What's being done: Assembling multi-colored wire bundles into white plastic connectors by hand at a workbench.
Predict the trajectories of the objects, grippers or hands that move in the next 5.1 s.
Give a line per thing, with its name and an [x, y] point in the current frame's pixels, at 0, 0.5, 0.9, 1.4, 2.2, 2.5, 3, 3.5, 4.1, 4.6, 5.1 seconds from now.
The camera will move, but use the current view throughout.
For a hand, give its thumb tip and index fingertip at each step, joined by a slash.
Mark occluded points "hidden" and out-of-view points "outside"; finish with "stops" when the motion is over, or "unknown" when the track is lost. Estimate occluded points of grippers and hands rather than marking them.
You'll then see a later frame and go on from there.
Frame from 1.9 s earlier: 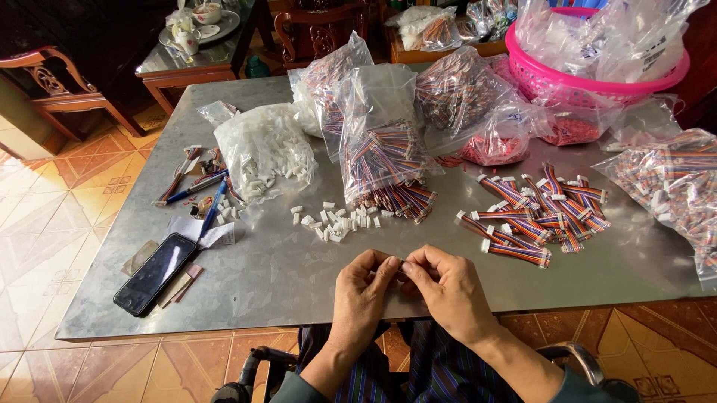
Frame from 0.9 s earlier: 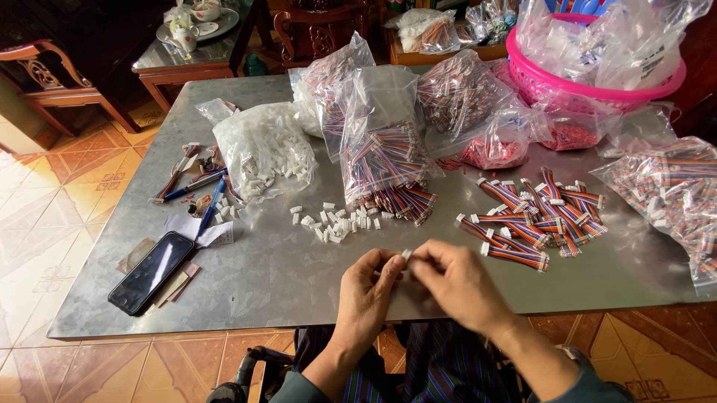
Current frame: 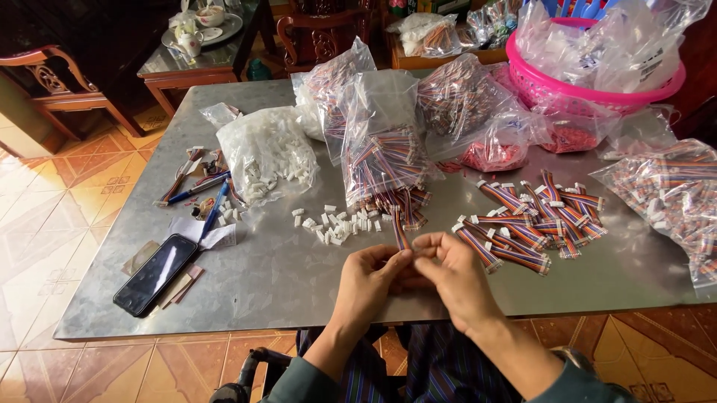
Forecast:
multi-colored ribbon cable: [401, 235] [403, 264] [412, 296] [401, 284] [415, 263] [408, 264] [409, 263] [404, 265] [407, 264] [408, 266] [413, 274]
white plastic connector: hidden hidden hidden hidden [324, 245] [351, 249] [398, 257] [395, 258] [398, 261] [399, 264] [404, 271]
left hand: [412, 251]/[413, 259] [411, 293]/[415, 297] [420, 323]/[420, 334] [398, 272]/[399, 278] [338, 248]/[338, 246] [390, 271]/[388, 265] [388, 255]/[393, 250] [390, 255]/[397, 248] [392, 257]/[399, 251] [395, 260]/[403, 254] [402, 274]/[404, 260]
right hand: [410, 266]/[409, 246] [400, 285]/[396, 286] [404, 284]/[407, 295] [400, 283]/[397, 290] [416, 264]/[415, 274] [403, 265]/[406, 274] [409, 263]/[410, 271] [407, 265]/[407, 273] [409, 266]/[410, 279] [409, 268]/[411, 283] [413, 277]/[413, 287]

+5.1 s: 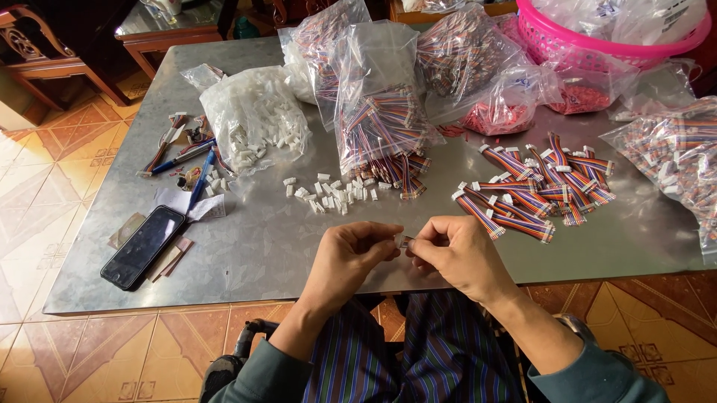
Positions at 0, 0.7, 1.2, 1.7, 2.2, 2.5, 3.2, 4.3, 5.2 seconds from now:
multi-colored ribbon cable: [410, 244] [411, 243] [416, 245] [406, 241] [404, 242] [403, 240] [482, 211] [495, 210] [495, 210]
multi-colored ribbon cable: hidden hidden hidden hidden hidden hidden hidden [399, 221] [412, 252]
white plastic connector: [401, 241] [399, 242] [397, 240] [396, 235] [398, 236] [421, 224] [463, 202] [473, 190] [473, 190]
left hand: [399, 245]/[401, 230] [393, 246]/[400, 233] [392, 244]/[398, 229] [390, 230]/[394, 232] [396, 232]/[399, 248] [390, 228]/[394, 247] [428, 205]/[397, 189] [400, 249]/[400, 256] [411, 264]/[407, 264]
right hand: [410, 247]/[411, 257] [405, 249]/[416, 261] [401, 251]/[409, 259] [399, 246]/[400, 252] [402, 241]/[400, 250] [397, 242]/[400, 250] [469, 211]/[471, 211] [392, 244]/[386, 239] [402, 240]/[403, 246]

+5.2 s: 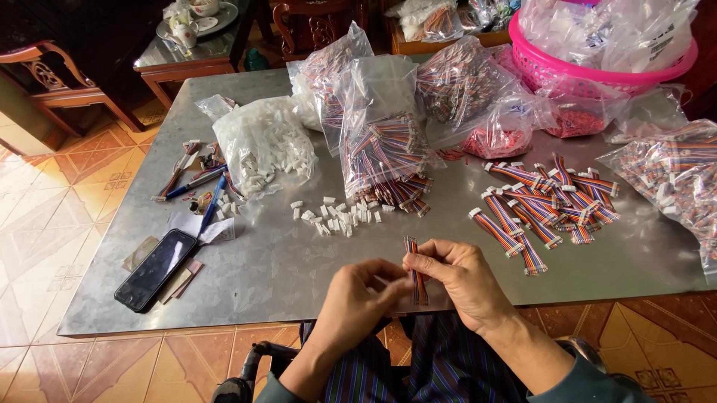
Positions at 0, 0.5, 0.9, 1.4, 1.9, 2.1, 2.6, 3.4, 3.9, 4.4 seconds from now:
multi-colored ribbon cable: [416, 272] [405, 285] [408, 278] [420, 240] [408, 249] [408, 248] [404, 254] [407, 255] [412, 261] [409, 263]
white plastic connector: hidden hidden hidden hidden hidden [361, 238] [392, 249] [398, 253] [403, 258] [401, 261]
left hand: [414, 284]/[410, 284] [400, 261]/[397, 265] [401, 258]/[398, 264] [378, 248]/[350, 243] [354, 237]/[342, 240] [367, 243]/[361, 230] [387, 245]/[393, 241] [392, 248]/[399, 245] [399, 262]/[405, 249] [396, 262]/[404, 255]
right hand: [406, 260]/[407, 266] [394, 272]/[389, 282] [400, 267]/[413, 285] [421, 238]/[418, 248] [409, 248]/[408, 259] [411, 248]/[412, 260] [409, 254]/[405, 259] [410, 256]/[415, 272] [419, 259]/[424, 278] [408, 263]/[410, 279]

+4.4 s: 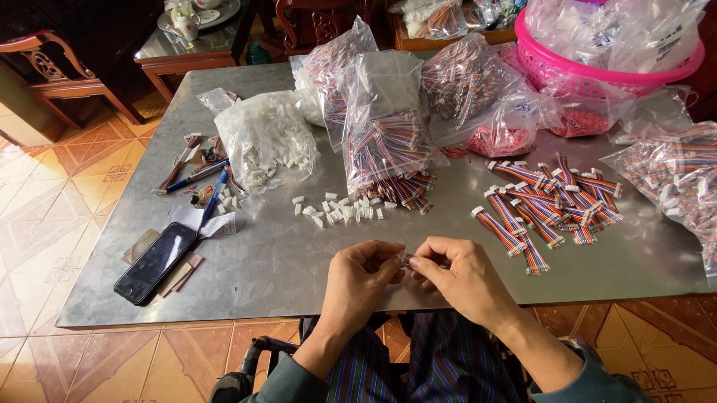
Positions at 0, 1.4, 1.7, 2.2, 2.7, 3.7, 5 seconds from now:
multi-colored ribbon cable: [411, 261] [407, 259] [405, 265] [406, 262] [411, 260] [488, 218] [485, 238]
multi-colored ribbon cable: hidden hidden hidden hidden hidden [384, 194] [416, 252]
white plastic connector: [403, 259] [398, 255] [401, 258] [402, 255] [428, 237] [471, 209] [463, 218]
left hand: [399, 259]/[406, 253] [391, 245]/[394, 265] [400, 249]/[401, 265] [396, 245]/[397, 265] [405, 241]/[400, 261] [381, 208]/[378, 195] [370, 284]/[365, 263]
right hand: [410, 261]/[412, 277] [402, 263]/[402, 266] [404, 257]/[403, 270] [403, 260]/[402, 271] [409, 255]/[405, 266] [478, 217]/[481, 225] [411, 261]/[406, 257]

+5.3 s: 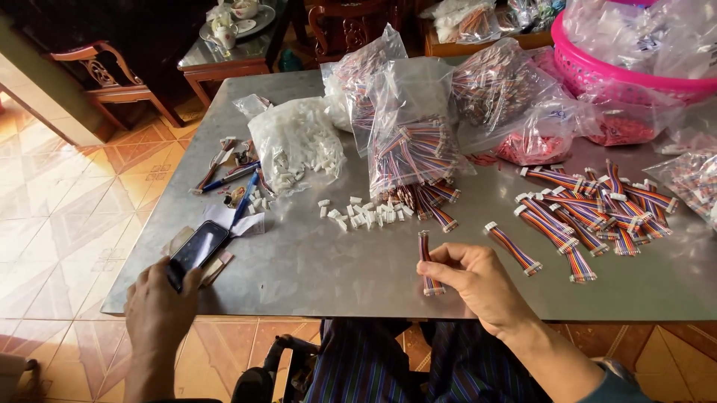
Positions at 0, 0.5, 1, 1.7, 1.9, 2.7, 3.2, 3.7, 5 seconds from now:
multi-colored ribbon cable: [428, 262] [422, 261] [418, 242] [433, 269] [429, 282] [425, 271] [436, 245] [434, 249] [425, 257]
white plastic connector: hidden hidden hidden hidden hidden hidden [339, 224] [341, 227] [415, 249]
black smartphone: [196, 253] [227, 249] stops
left hand: [196, 268]/[169, 261] [252, 296]/[237, 272] [323, 288]/[297, 249] [429, 276]/[433, 276] [424, 262]/[423, 258] [420, 258]/[414, 268] [341, 229]/[349, 218] [347, 228]/[348, 224] [409, 248]/[419, 239]
right hand: [419, 266]/[420, 275] [415, 265]/[416, 272] [411, 249]/[409, 250] [425, 261]/[423, 265] [418, 270]/[422, 285] [422, 269]/[428, 285] [436, 251]/[435, 260] [429, 254]/[433, 264] [429, 259]/[426, 268]

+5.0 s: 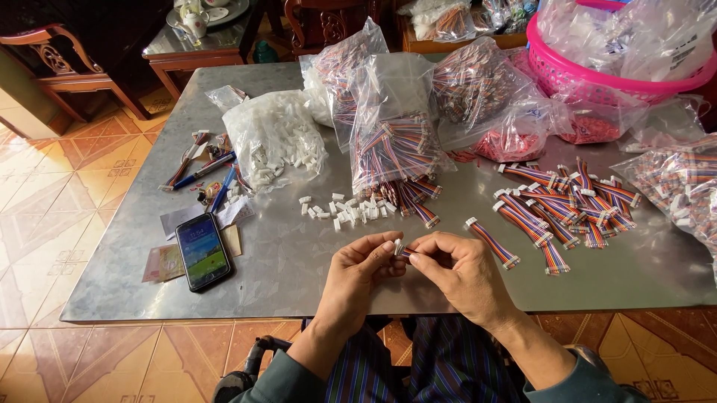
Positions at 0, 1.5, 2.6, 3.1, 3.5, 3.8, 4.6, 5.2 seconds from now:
multi-colored ribbon cable: [409, 254] [416, 262] [418, 260] [421, 262] [419, 262] [420, 262] [412, 263] [430, 255]
white plastic connector: [398, 246] [407, 259] [408, 259] [407, 259] [404, 258] [404, 258] [407, 256] [421, 246]
left hand: [392, 245]/[402, 236] [401, 258]/[409, 248] [403, 258]/[411, 253] [403, 261]/[411, 253] [400, 259]/[408, 252] [402, 260]/[408, 253] [402, 251]/[401, 269] [417, 254]/[418, 247]
right hand: [413, 256]/[410, 265] [417, 263]/[421, 283] [414, 259]/[410, 270] [413, 267]/[416, 281] [409, 266]/[412, 281] [412, 266]/[412, 280] [410, 258]/[405, 269] [425, 256]/[424, 264]

